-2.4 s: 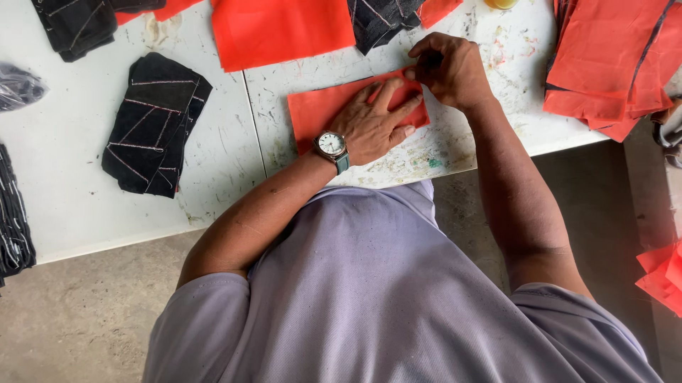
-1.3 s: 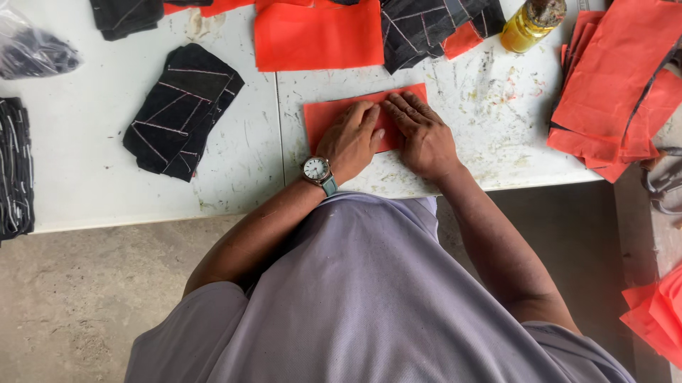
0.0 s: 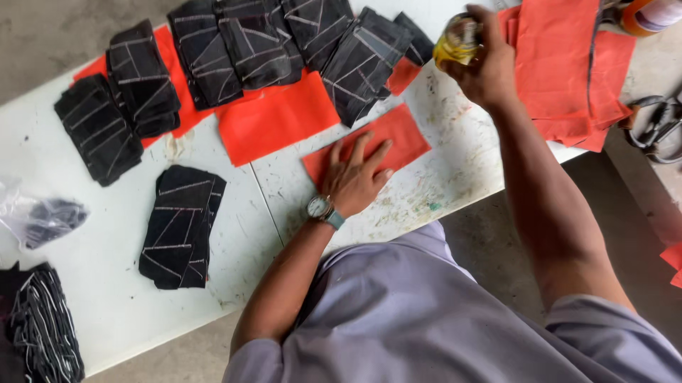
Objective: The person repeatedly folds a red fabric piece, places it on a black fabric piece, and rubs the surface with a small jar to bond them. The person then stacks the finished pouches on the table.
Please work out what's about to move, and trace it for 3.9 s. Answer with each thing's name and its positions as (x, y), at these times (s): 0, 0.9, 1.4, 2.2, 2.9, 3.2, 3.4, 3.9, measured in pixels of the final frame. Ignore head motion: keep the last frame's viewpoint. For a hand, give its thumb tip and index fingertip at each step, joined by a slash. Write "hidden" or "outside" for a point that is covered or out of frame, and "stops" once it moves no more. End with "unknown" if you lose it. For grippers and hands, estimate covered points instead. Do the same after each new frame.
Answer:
red fabric piece with black patterned backing: (365, 150) (367, 117) (366, 117) (362, 117) (399, 100) (388, 116) (395, 112) (393, 119)
small yellow glass jar: (458, 41) (413, 83) (429, 104) (430, 109) (384, 155) (415, 99) (395, 135) (445, 98)
left hand: (388, 178)/(385, 146) (385, 144)/(386, 108) (384, 144)/(385, 108) (388, 140)/(387, 108) (359, 152)/(371, 106) (356, 160)/(370, 111) (354, 162)/(368, 114) (358, 160)/(373, 111)
right hand: (431, 73)/(461, 15) (413, 96)/(418, 49) (425, 119)/(431, 77) (425, 114)/(433, 67) (401, 154)/(391, 111) (406, 118)/(409, 74) (399, 153)/(398, 109) (438, 108)/(451, 61)

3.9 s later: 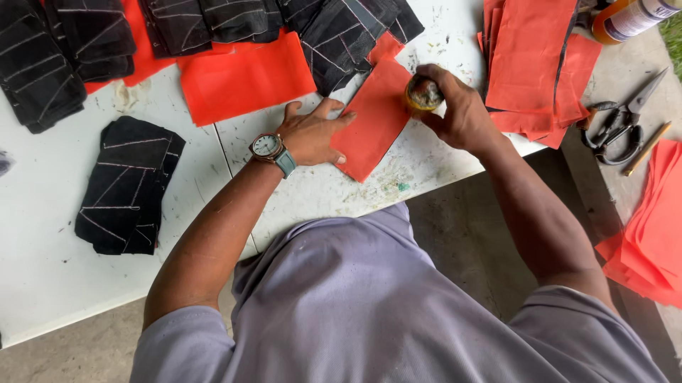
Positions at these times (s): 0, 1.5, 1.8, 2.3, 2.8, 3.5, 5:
red fabric piece with black patterned backing: (373, 117) (374, 110) (377, 90) (395, 87) (397, 88) (395, 85) (396, 95)
small yellow glass jar: (424, 95) (417, 84) (471, 47) (439, 122) (437, 115) (472, 101) (478, 95)
left hand: (339, 162)/(351, 109) (353, 174)/(353, 126) (390, 129)/(375, 104) (403, 116)/(404, 95) (397, 124)/(410, 94) (398, 125)/(408, 94) (396, 119)/(395, 91)
right hand: (418, 104)/(429, 55) (408, 110)/(415, 64) (444, 79)/(505, 19) (435, 130)/(453, 79) (435, 125)/(450, 78) (449, 133)/(471, 88) (450, 122)/(510, 61)

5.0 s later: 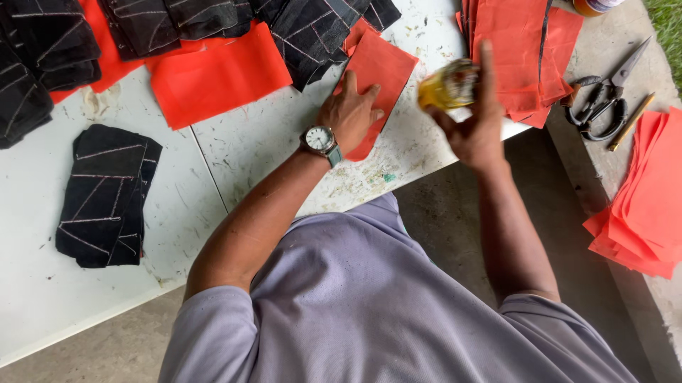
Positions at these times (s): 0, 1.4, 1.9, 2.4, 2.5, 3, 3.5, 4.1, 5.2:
red fabric piece with black patterned backing: (371, 91) (364, 94) (364, 92) (371, 95) (367, 90) (365, 89) (361, 94) (359, 93) (342, 87)
small yellow glass jar: (449, 87) (394, 61) (391, 91) (382, 121) (385, 115) (373, 126) (357, 152) (390, 153) (413, 75)
left hand: (372, 116)/(370, 87) (355, 146)/(356, 90) (353, 143)/(354, 88) (354, 143)/(353, 87) (353, 142)/(353, 86) (340, 141)/(354, 89) (346, 145)/(350, 96) (357, 135)/(361, 109) (309, 88)/(306, 77)
right hand: (423, 116)/(477, 51) (387, 94)/(384, 48) (389, 126)/(385, 82) (378, 127)/(374, 80) (377, 137)/(372, 90) (369, 159)/(356, 118) (367, 174)/(345, 138) (400, 149)/(403, 104) (419, 99)/(474, 41)

